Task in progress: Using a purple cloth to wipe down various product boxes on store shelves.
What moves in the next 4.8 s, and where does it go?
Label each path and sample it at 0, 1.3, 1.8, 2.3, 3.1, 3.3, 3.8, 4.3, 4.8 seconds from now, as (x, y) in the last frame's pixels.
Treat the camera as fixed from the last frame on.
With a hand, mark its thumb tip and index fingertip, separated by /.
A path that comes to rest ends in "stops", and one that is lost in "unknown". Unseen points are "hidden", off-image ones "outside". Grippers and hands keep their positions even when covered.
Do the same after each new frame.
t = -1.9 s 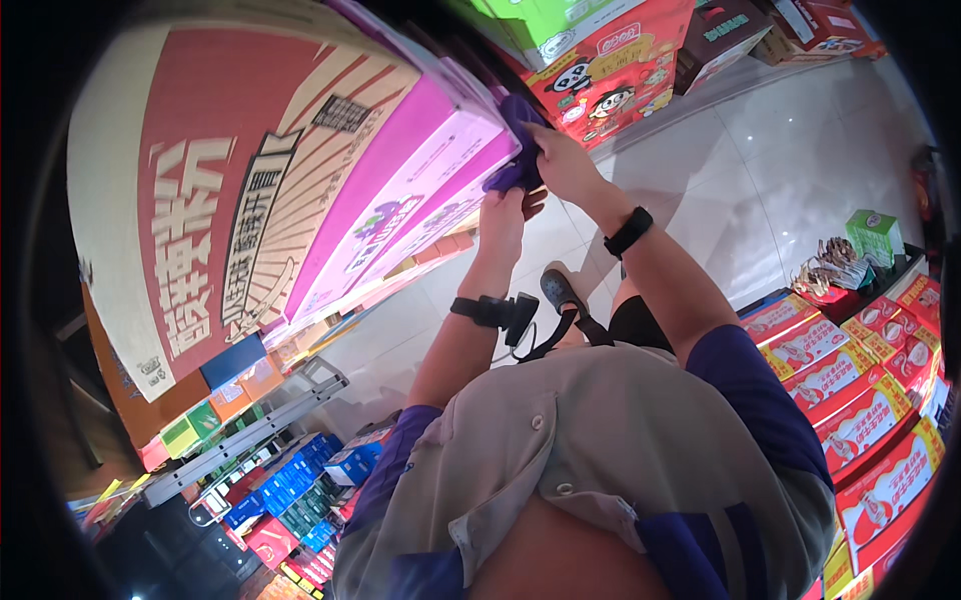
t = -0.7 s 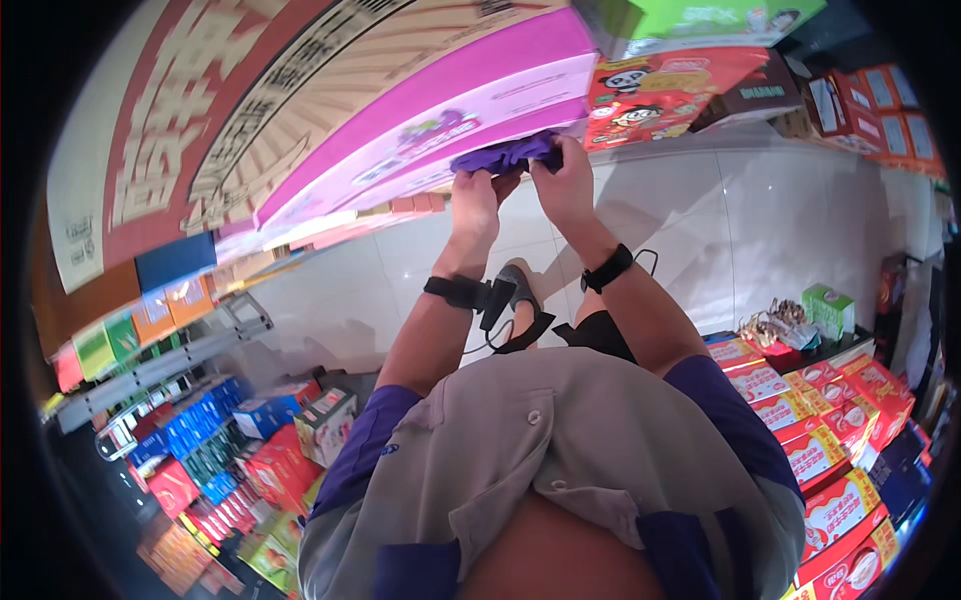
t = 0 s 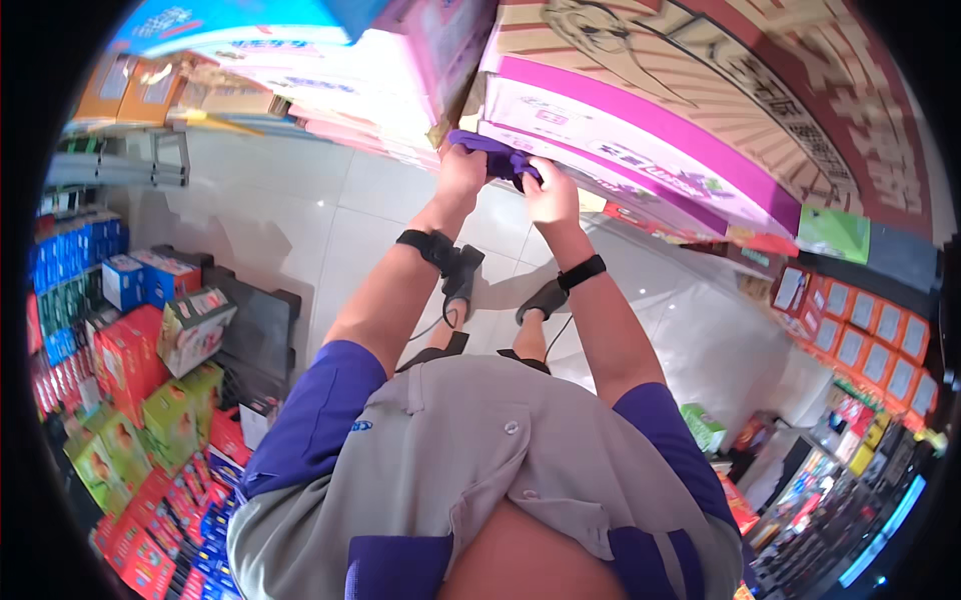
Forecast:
purple cloth: (497, 156) (490, 148) (625, 202) (694, 235) (820, 194) (830, 183) (846, 207) (845, 195) (852, 202)
left hand: (478, 152)/(484, 144) (463, 132)/(486, 130) (605, 193)/(617, 189) (689, 236)/(696, 221) (810, 177)/(792, 182) (825, 186)/(819, 169) (823, 207)/(827, 196) (823, 205)/(829, 186) (840, 224)/(844, 197)
right hand: (524, 176)/(531, 159) (511, 173)/(513, 168) (649, 212)/(648, 206) (707, 242)/(705, 236) (821, 204)/(832, 193) (813, 195)/(826, 178) (835, 214)/(851, 210) (833, 206)/(847, 194) (845, 210)/(857, 199)

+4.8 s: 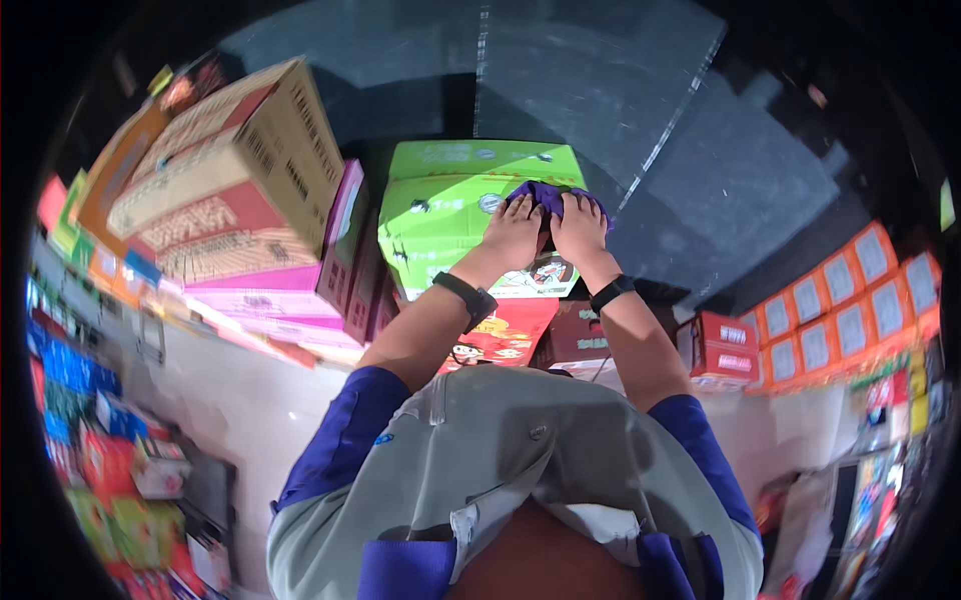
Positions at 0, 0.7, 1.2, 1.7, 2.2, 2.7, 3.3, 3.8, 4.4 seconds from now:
purple cloth: (551, 201) (415, 186) (516, 171) (462, 169) (424, 180) (532, 200) (460, 247) (460, 281) (414, 261)
left hand: (542, 235)/(536, 206) (420, 223)/(407, 221) (525, 207)/(507, 181) (475, 200)/(453, 187) (443, 218)/(430, 208) (523, 244)/(526, 227) (459, 285)/(455, 280) (468, 305)/(468, 302) (399, 269)/(385, 242)
right hand: (554, 216)/(564, 193) (418, 207)/(407, 186) (529, 178)/(543, 157) (477, 163)/(467, 147) (435, 184)/(419, 172) (543, 212)/(532, 186) (475, 268)/(449, 257) (464, 301)/(455, 300) (421, 292)/(394, 271)

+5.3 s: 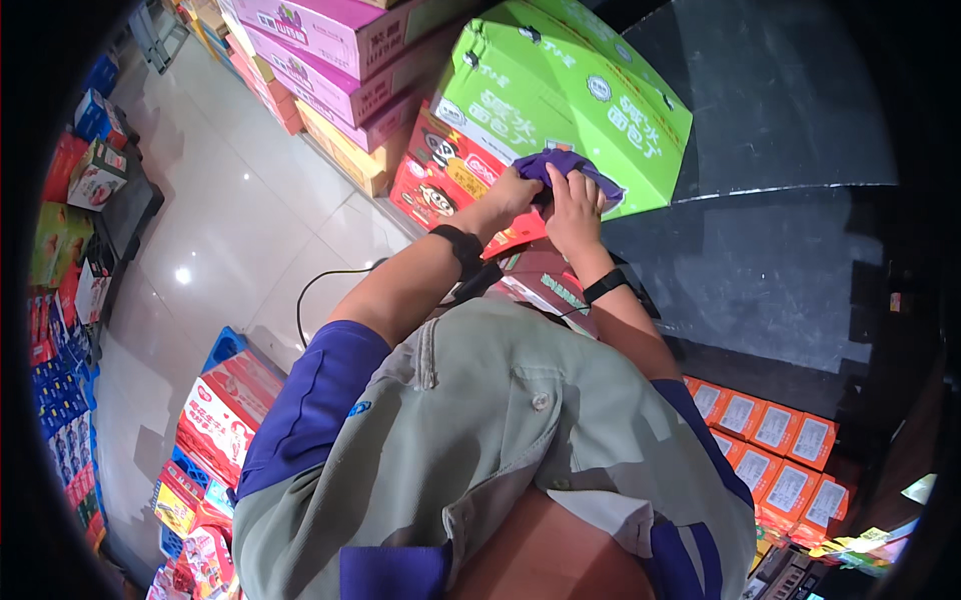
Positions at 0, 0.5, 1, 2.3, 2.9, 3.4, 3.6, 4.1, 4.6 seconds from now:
purple cloth: (559, 167) (539, 161) (622, 200) (627, 176) (701, 167) (859, 182) (914, 209) (817, 55) (558, 29)
left hand: (541, 183)/(545, 173) (528, 168)/(531, 158) (607, 200)/(603, 186) (603, 210)/(629, 195) (667, 187)/(683, 164) (798, 183)/(874, 178) (849, 204)/(932, 223) (777, 120)/(836, 58) (544, 82)/(546, 21)
right hand: (555, 202)/(548, 165) (551, 199)/(546, 167) (622, 231)/(647, 207) (615, 177)/(626, 162) (701, 192)/(731, 177) (833, 222)/(886, 215) (873, 246)/(926, 248) (812, 102)/(858, 85) (596, 66)/(613, 22)

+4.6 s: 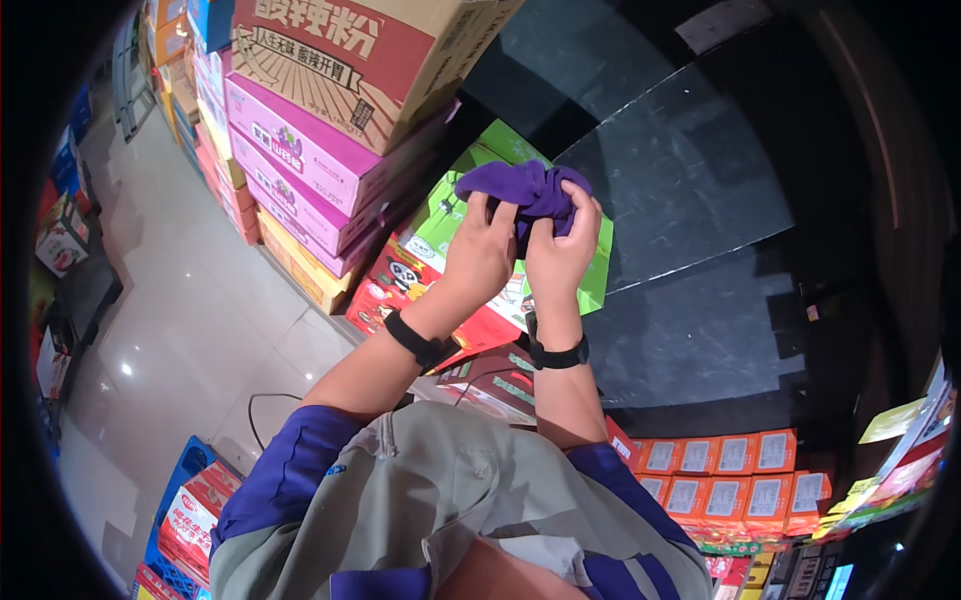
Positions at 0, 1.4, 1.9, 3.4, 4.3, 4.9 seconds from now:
purple cloth: (524, 189) (424, 244) (476, 314) (406, 265) (472, 330) (484, 334)
left hand: (512, 230)/(515, 182) (421, 257)/(404, 235) (477, 332)/(463, 309) (411, 285)/(408, 266) (469, 340)/(474, 325) (477, 346)/(485, 334)
right hand: (551, 218)/(564, 183) (437, 269)/(432, 249) (495, 354)/(496, 327) (422, 297)/(421, 271) (476, 354)/(485, 339) (493, 346)/(501, 330)

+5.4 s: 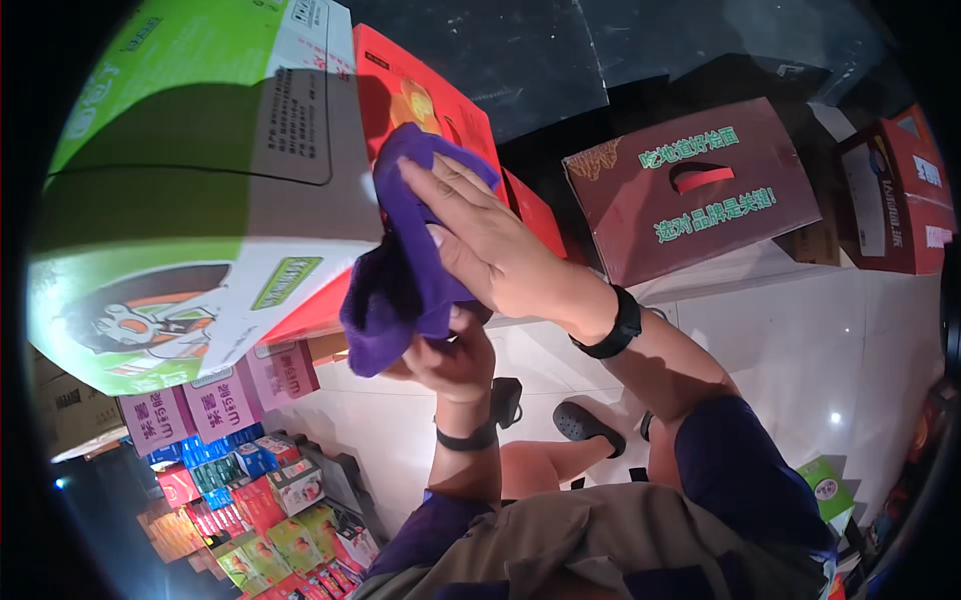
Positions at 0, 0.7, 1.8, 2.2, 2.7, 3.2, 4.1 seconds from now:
purple cloth: (408, 255) (441, 267) (501, 277) (419, 303) (433, 302) (435, 309) (484, 296)
left hand: (450, 297)/(403, 282) (462, 276)/(423, 288) (518, 289)/(488, 280) (437, 298)/(407, 301) (451, 305)/(425, 300) (440, 298)/(432, 297) (491, 284)/(467, 289)
right hand: (433, 243)/(409, 172) (471, 278)/(447, 231) (538, 289)/(516, 279) (452, 317)/(433, 311) (468, 319)/(450, 313) (464, 316)/(448, 314) (516, 306)/(500, 305)

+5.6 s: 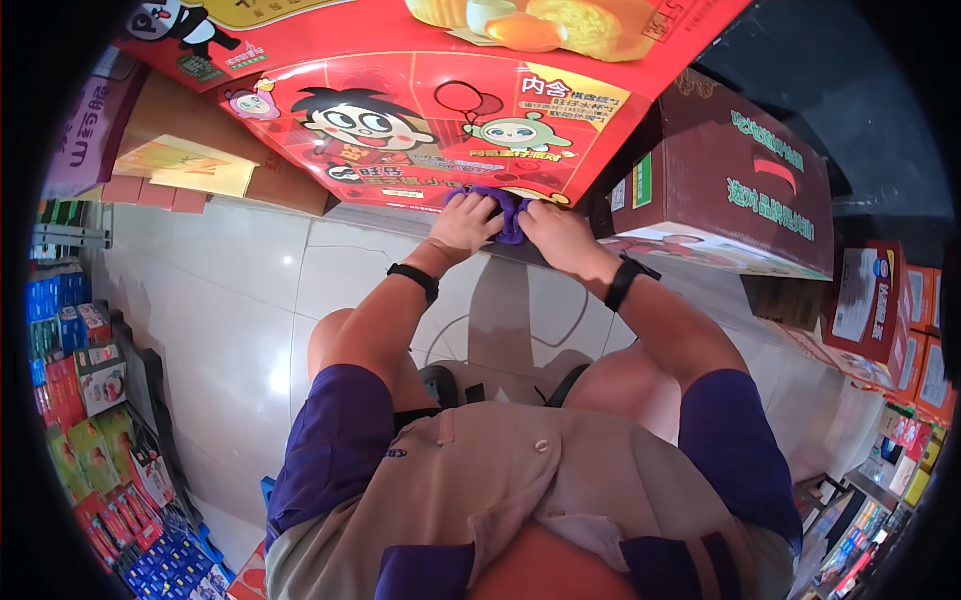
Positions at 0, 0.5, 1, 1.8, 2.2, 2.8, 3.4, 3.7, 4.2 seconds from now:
purple cloth: (497, 211) (539, 193) (540, 199) (737, 200) (688, 182) (726, 198) (695, 138) (684, 89) (705, 105)
left hand: (488, 229)/(496, 220) (521, 206)/(538, 192) (509, 213)/(522, 205) (699, 176)/(707, 156) (623, 185)/(655, 168) (690, 159)/(710, 145) (683, 186)/(666, 158) (676, 150)/(673, 106) (695, 170)/(689, 133)
right hand: (532, 231)/(531, 225) (578, 215)/(576, 205) (562, 217)/(583, 185) (779, 214)/(787, 201) (653, 193)/(689, 163) (752, 216)/(776, 208) (696, 162)/(694, 130) (689, 113)/(687, 75) (719, 137)/(717, 96)

